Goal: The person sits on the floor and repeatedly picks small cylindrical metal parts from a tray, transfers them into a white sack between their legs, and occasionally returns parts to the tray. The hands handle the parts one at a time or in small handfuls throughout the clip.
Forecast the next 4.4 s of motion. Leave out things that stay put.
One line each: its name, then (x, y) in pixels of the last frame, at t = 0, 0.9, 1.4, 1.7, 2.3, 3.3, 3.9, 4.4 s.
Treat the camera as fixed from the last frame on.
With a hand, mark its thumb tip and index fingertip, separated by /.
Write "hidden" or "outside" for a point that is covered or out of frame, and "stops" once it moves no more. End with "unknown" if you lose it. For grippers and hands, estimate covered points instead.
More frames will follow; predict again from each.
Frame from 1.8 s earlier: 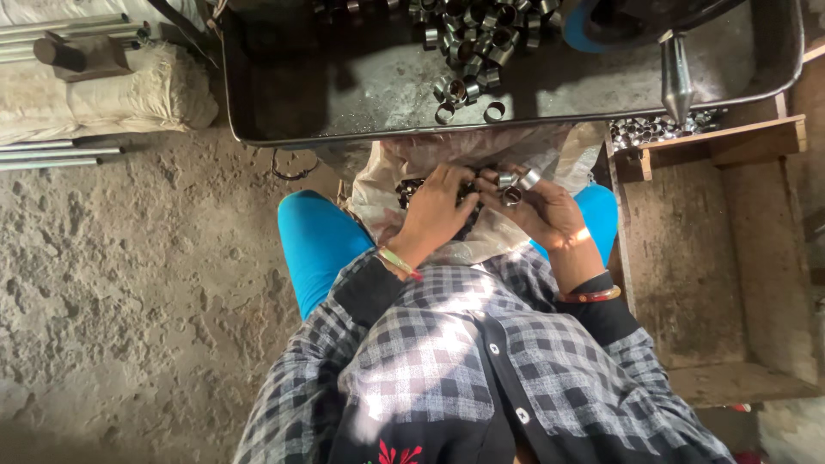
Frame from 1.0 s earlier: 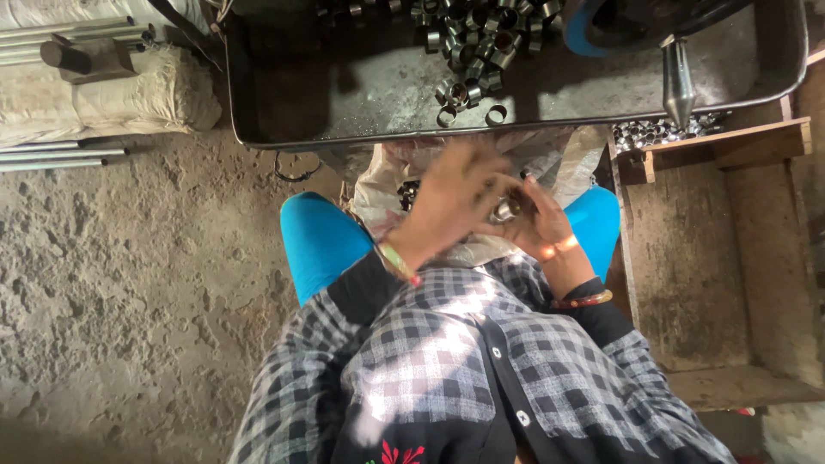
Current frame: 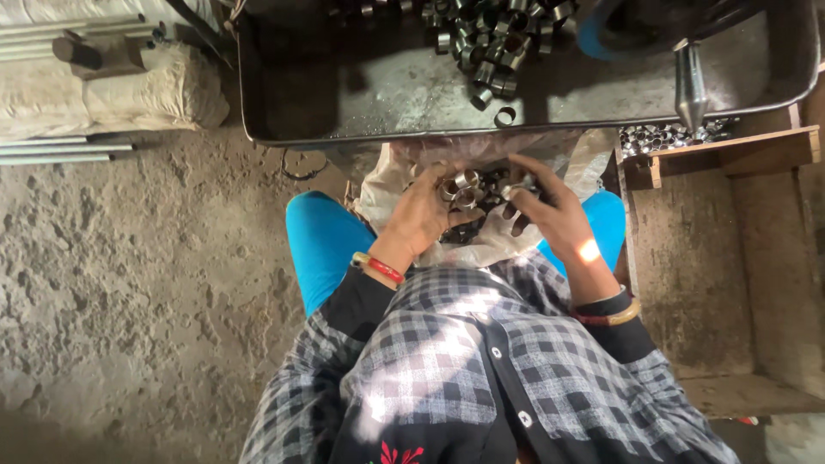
few steel rings: (518, 193) (539, 201) (533, 217) (527, 219) (524, 221) (522, 227) stops
handful of steel rings: hidden hidden (471, 78) (461, 74) (476, 125) (486, 171) (486, 179) (434, 202)
left hand: (441, 167)/(463, 166) (486, 90)/(474, 45) (487, 98)/(475, 56) (450, 54)/(455, 49) (452, 145)/(470, 82) (463, 155)/(466, 146) (463, 178)/(477, 152) (444, 215)/(448, 202)
right hand: (516, 196)/(515, 160) (552, 173)/(522, 178) (543, 192)/(517, 198) (538, 194)/(512, 200) (534, 196)/(509, 199) (530, 202)/(513, 206) stops

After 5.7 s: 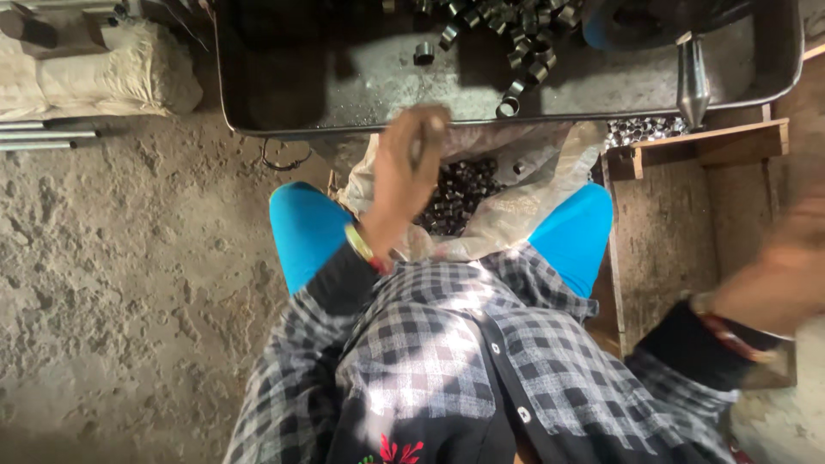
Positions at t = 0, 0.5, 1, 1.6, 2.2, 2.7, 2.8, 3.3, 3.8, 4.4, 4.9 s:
heap of steel rings: (509, 18) (509, 18) (509, 18) (509, 18) (509, 18) (509, 18) (509, 18) outside outside outside (426, 20)
handful of steel rings: hidden hidden hidden hidden hidden hidden hidden hidden hidden outside (384, 40)
left hand: (435, 130)/(437, 130) (425, 76)/(422, 70) (409, 138)/(410, 130) (371, 189)/(344, 180) (356, 185)/(339, 185) (349, 164)/(341, 162) (351, 124)/(347, 124) outside outside outside (372, 35)/(365, 6)

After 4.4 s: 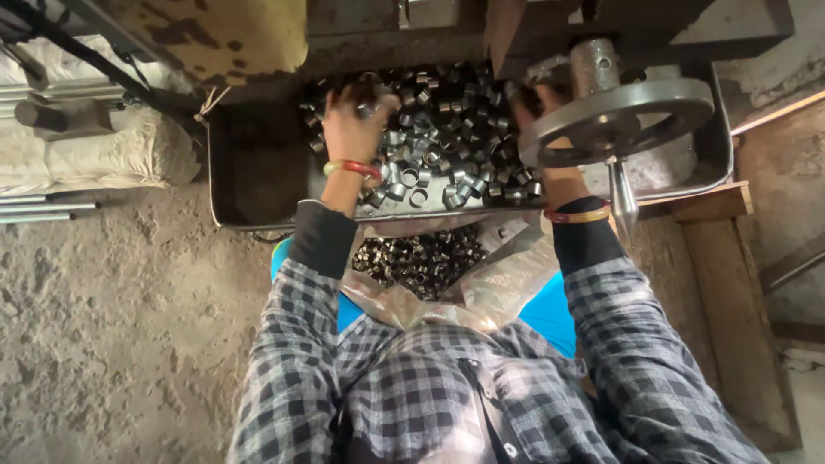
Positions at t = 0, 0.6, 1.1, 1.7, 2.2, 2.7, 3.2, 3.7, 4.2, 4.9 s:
heap of steel rings: (441, 135) (447, 164) stops
handful of steel rings: (365, 103) (371, 146) (370, 149) (369, 151) (374, 158) (422, 223) (439, 268) (417, 261) (433, 278) hidden
handful of steel rings: hidden (555, 142) (544, 180) (538, 271) (537, 285) (528, 299) (529, 304) (526, 304) (471, 295) (507, 284)
left hand: (388, 99)/(366, 91) (360, 145)/(353, 120) (360, 154)/(354, 132) (356, 147)/(355, 135) (364, 159)/(367, 135) (401, 239)/(416, 202) (417, 293)/(433, 257) (417, 280)/(421, 249) (421, 265)/(442, 262) (427, 272)/(432, 267)
right hand: (513, 96)/(531, 83) (595, 111)/(562, 98) (571, 148)/(543, 140) (553, 249)/(529, 234) (552, 267)/(530, 257) (540, 274)/(524, 273) (538, 282)/(525, 279) (532, 281)/(516, 277) (450, 292)/(446, 267) (529, 255)/(494, 254)

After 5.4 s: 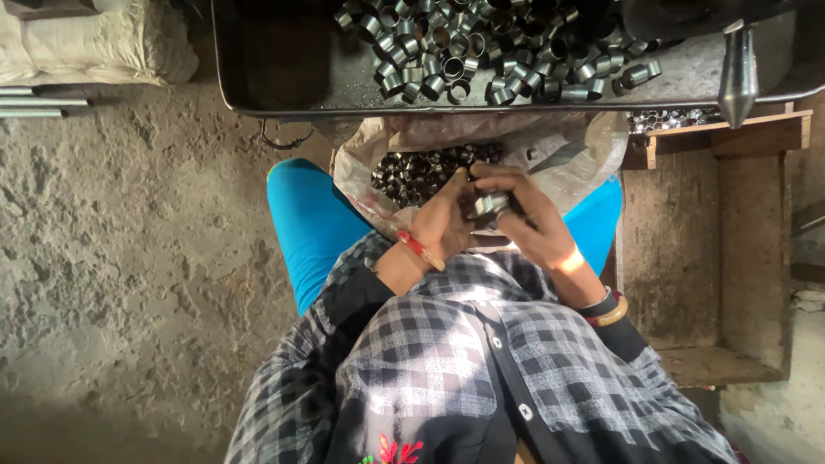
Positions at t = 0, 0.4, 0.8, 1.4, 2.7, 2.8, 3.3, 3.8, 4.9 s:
handful of steel rings: (490, 204) (473, 208) (481, 206) (483, 208) (446, 209) (445, 205) (462, 209) (467, 209) hidden
few steel rings: hidden hidden hidden hidden hidden hidden (546, 133) (507, 166) (503, 214)
left hand: (460, 172)/(490, 187) (470, 187)/(493, 175) (457, 222)/(502, 176) (465, 224)/(502, 174) (446, 185)/(462, 180) (441, 178)/(460, 178) (456, 170)/(486, 170) (465, 183)/(485, 184) (405, 84)/(399, 23)
right hand: (507, 220)/(482, 187) (548, 179)/(544, 169) (554, 191)/(554, 184) (553, 193)/(555, 181) (617, 82)/(651, 22) (626, 77)/(647, 36) (557, 130)/(551, 113) (512, 172)/(510, 158) (516, 203)/(494, 198)

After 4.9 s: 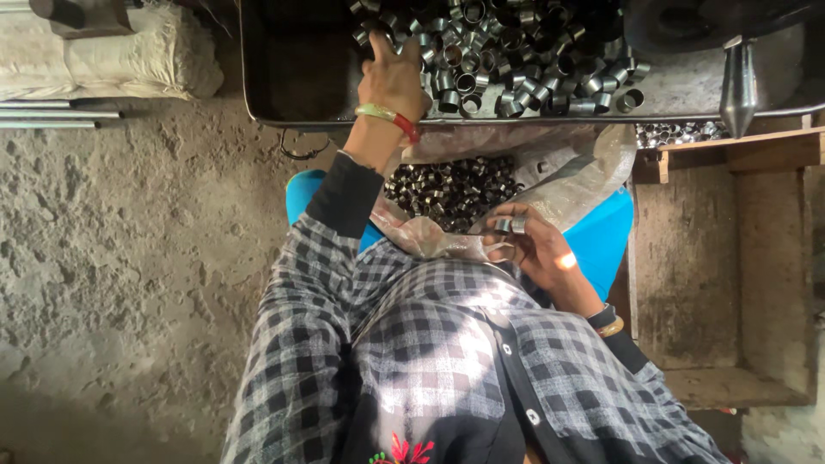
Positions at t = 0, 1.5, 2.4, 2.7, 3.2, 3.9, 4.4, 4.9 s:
few steel rings: (511, 226) (535, 207) (519, 234) (518, 230) (546, 183) (523, 195) (522, 197) (529, 196)
small handful of steel rings: (391, 46) (454, 191) hidden hidden hidden hidden hidden hidden
handful of steel rings: hidden hidden (413, 52) (405, 52) (491, 188) (483, 207) (486, 208) (493, 213)
left hand: (416, 99)/(411, 42) (456, 193)/(461, 162) (434, 66)/(425, 35) (380, 27)/(385, 14) (489, 200)/(504, 167) (486, 197)/(492, 173) (461, 181)/(461, 163) (484, 213)/(479, 183)
right hand: (523, 215)/(502, 210) (544, 202)/(523, 176) (527, 225)/(515, 212) (524, 224)/(512, 211) (551, 180)/(506, 169) (523, 188)/(482, 186) (524, 189)/(482, 188) (532, 191)/(487, 183)

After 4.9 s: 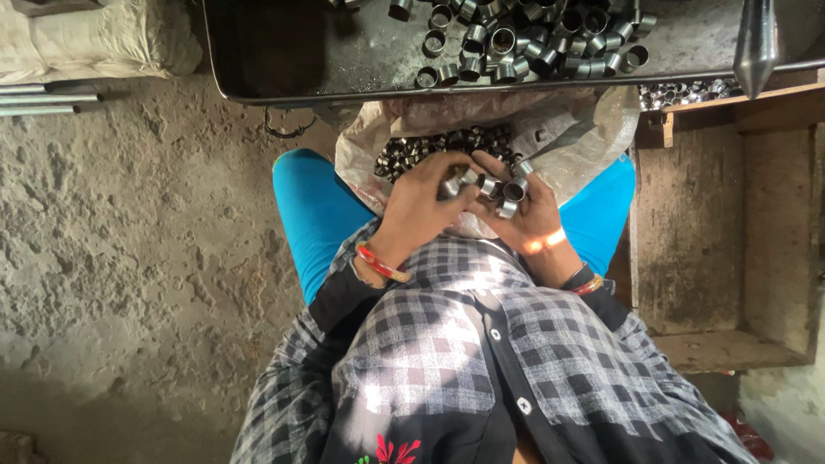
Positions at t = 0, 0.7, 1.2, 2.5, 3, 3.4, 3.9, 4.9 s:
few steel rings: (522, 169) (504, 168) hidden hidden hidden hidden hidden hidden
handful of steel rings: (483, 188) (456, 189) (441, 173) hidden hidden hidden hidden hidden
handful of steel rings: hidden hidden hidden (437, 94) (485, 141) (460, 153) hidden hidden
left hand: (473, 189)/(467, 157) (441, 157)/(475, 154) (465, 175)/(452, 140) (417, 65)/(447, 59) (487, 126)/(488, 124) (463, 152)/(468, 146) (476, 117)/(470, 103) (412, 6)/outside
right hand: (524, 163)/(478, 156) (496, 160)/(491, 123) (538, 165)/(532, 137) (638, 20)/outside (505, 157)/(510, 120) (601, 91)/(614, 72) (592, 72)/(629, 10) (629, 41)/(621, 17)

